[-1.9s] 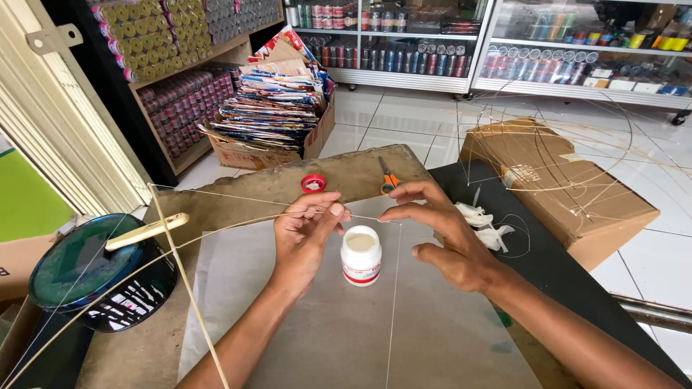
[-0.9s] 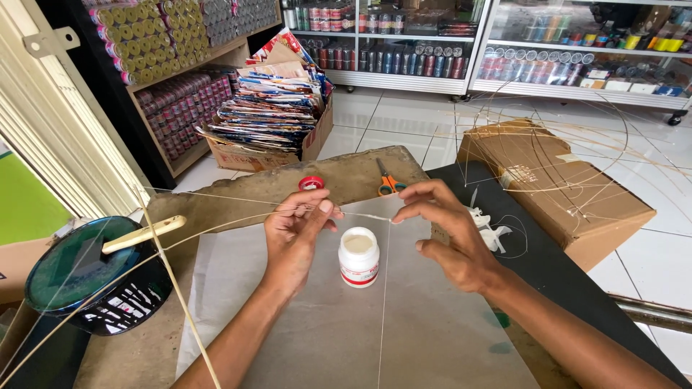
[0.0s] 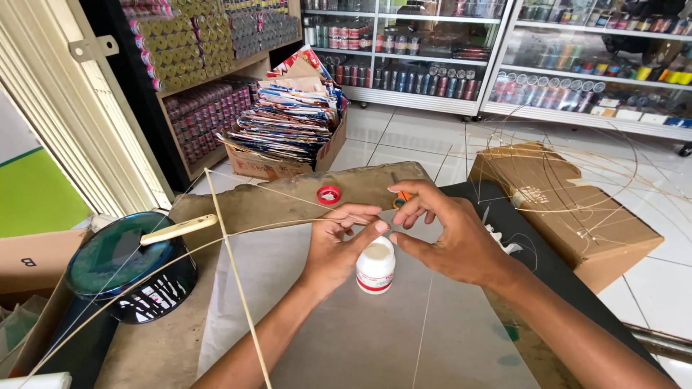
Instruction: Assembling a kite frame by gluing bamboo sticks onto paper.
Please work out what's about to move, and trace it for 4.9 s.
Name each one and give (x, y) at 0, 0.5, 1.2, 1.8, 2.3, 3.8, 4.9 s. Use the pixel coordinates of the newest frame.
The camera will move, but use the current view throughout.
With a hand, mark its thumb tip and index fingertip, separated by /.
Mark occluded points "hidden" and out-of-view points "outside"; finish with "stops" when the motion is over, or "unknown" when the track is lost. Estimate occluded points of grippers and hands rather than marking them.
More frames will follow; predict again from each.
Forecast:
bamboo and string kite frame: (241, 290) (269, 295) (333, 281) (347, 276) (397, 274) (438, 300) (437, 303)
left hand: (386, 226)/(378, 210) (379, 229)/(376, 210) (304, 242)/(300, 200) (293, 204)/(321, 188) (335, 211)/(342, 193) (297, 237)/(304, 230) (301, 239)/(297, 231)
right hand: (398, 239)/(391, 187) (410, 240)/(406, 191) (471, 241)/(477, 195) (362, 220)/(347, 177) (288, 238)/(243, 203) (272, 252)/(254, 235) (284, 245)/(257, 239)

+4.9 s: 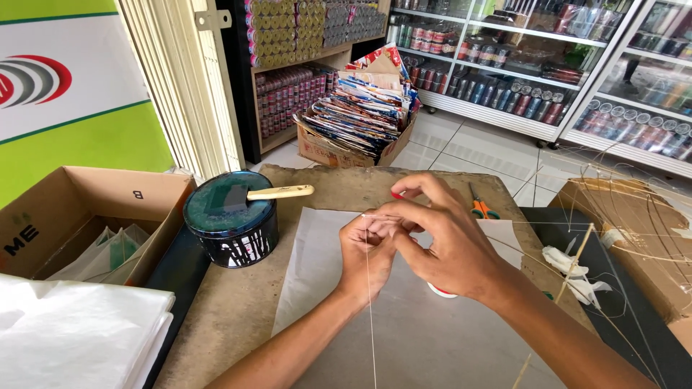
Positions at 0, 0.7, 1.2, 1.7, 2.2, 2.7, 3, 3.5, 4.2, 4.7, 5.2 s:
bamboo and string kite frame: (549, 319) (552, 322) (555, 323) (556, 323) (553, 323) (551, 321) (554, 324) (552, 323) (554, 324) (538, 319) (534, 331)
left hand: (407, 226)/(406, 217) (407, 224)/(407, 222) (408, 226)/(410, 224) (414, 228)/(409, 233) (411, 231)/(410, 226) (409, 226)/(409, 227) (410, 226)/(416, 228) (408, 224)/(409, 225) (417, 225)/(413, 225) (399, 214)/(396, 222) (403, 218)/(399, 225)
right hand: (398, 228)/(375, 216) (397, 238)/(377, 210) (396, 246)/(380, 212) (395, 250)/(372, 221) (402, 250)/(377, 214) (405, 251)/(385, 219) (391, 259)/(369, 221) (410, 246)/(393, 216) (417, 239)/(406, 210) (490, 237)/(494, 198) (581, 292)/(579, 247)

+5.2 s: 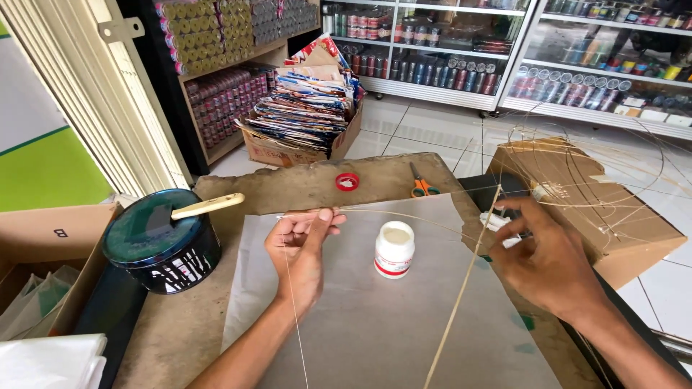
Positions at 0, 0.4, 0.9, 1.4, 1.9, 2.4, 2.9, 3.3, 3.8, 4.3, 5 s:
bamboo and string kite frame: (460, 297) (460, 295) (472, 300) (482, 308) (477, 313) (440, 290) (357, 243) (341, 234) (339, 194) (359, 203) (351, 199)
white glue jar with red label: (394, 251) (394, 251) (394, 251) (394, 251) (394, 251) (394, 251) (394, 251) (394, 251) (394, 251) (394, 251) (388, 171)
left hand: (325, 212)/(324, 219) (327, 217)/(324, 226) (438, 265)/(430, 237) (494, 289)/(474, 246) (487, 284)/(472, 245) (424, 231)/(431, 219) (340, 170)/(347, 165) (312, 155)/(319, 156) (309, 117)/(313, 121) (331, 133)/(336, 136) (321, 138)/(326, 139)
right hand: (497, 251)/(493, 210) (493, 248)/(480, 215) (503, 257)/(488, 225) (518, 259)/(503, 226) (521, 258)/(505, 227) (479, 228)/(460, 185) (392, 175)/(375, 119) (434, 199)/(434, 142) (525, 235)/(548, 206) (403, 279)/(434, 202) (381, 188)/(411, 138)

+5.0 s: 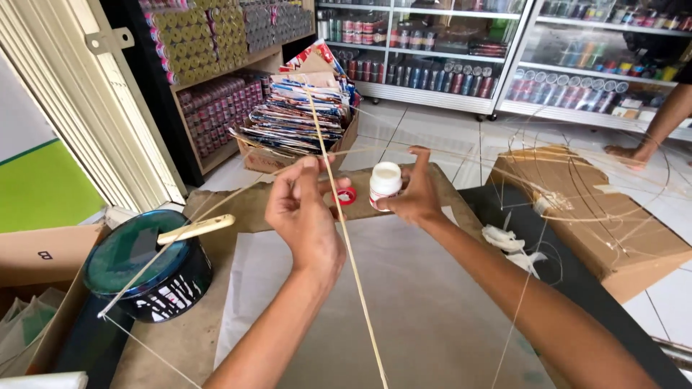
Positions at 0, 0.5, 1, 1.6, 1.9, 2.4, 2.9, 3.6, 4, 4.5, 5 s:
bamboo and string kite frame: (344, 227) (349, 230) (366, 232) (344, 218) (327, 213) (334, 200) (334, 190) (382, 220) (407, 236) (409, 252) (448, 265)
left hand: (311, 162)/(316, 163) (319, 169)/(325, 172) (333, 161)/(338, 166) (294, 122)/(300, 127) (272, 108)/(277, 107) (303, 70)/(310, 70) (336, 46)/(343, 34) (372, 118)/(387, 105) (400, 121)/(412, 116) (409, 153)/(409, 149) (399, 176)/(395, 183)
right hand: (378, 206)/(408, 153) (369, 207)/(400, 158) (369, 245)/(386, 214) (399, 306)/(403, 274) (446, 269)/(454, 242) (348, 183)/(356, 131) (386, 18)/outside (504, 139)/outside (516, 131)/(397, 24) (504, 157)/(441, 138) (484, 160)/(440, 126)

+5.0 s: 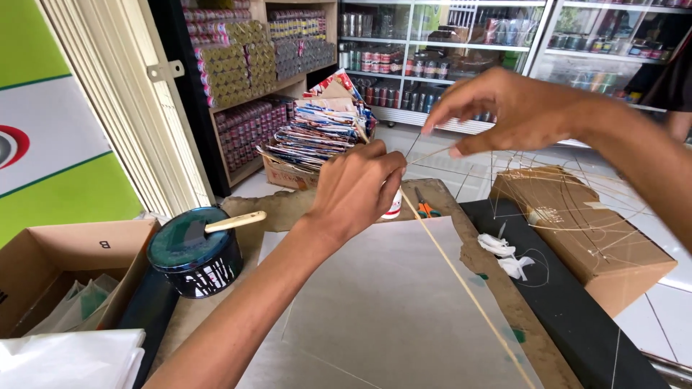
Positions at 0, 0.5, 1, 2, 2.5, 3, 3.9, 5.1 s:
bamboo and string kite frame: (429, 236) (407, 253) (385, 280) (372, 293) (371, 293) (368, 294) (361, 295) (360, 297)
left hand: (394, 171)/(392, 176) (352, 198)/(354, 207) (339, 233)/(345, 241) (332, 249)/(334, 259) (327, 254)/(333, 262) (326, 255)/(331, 261) (317, 258)/(324, 263) (312, 265)/(317, 269)
right hand: (449, 157)/(422, 135) (426, 253)/(412, 228) (405, 303)/(402, 282) (401, 322)/(395, 305) (404, 322)/(395, 306) (399, 323)/(392, 307) (392, 323)/(384, 306) (395, 325)/(385, 306)

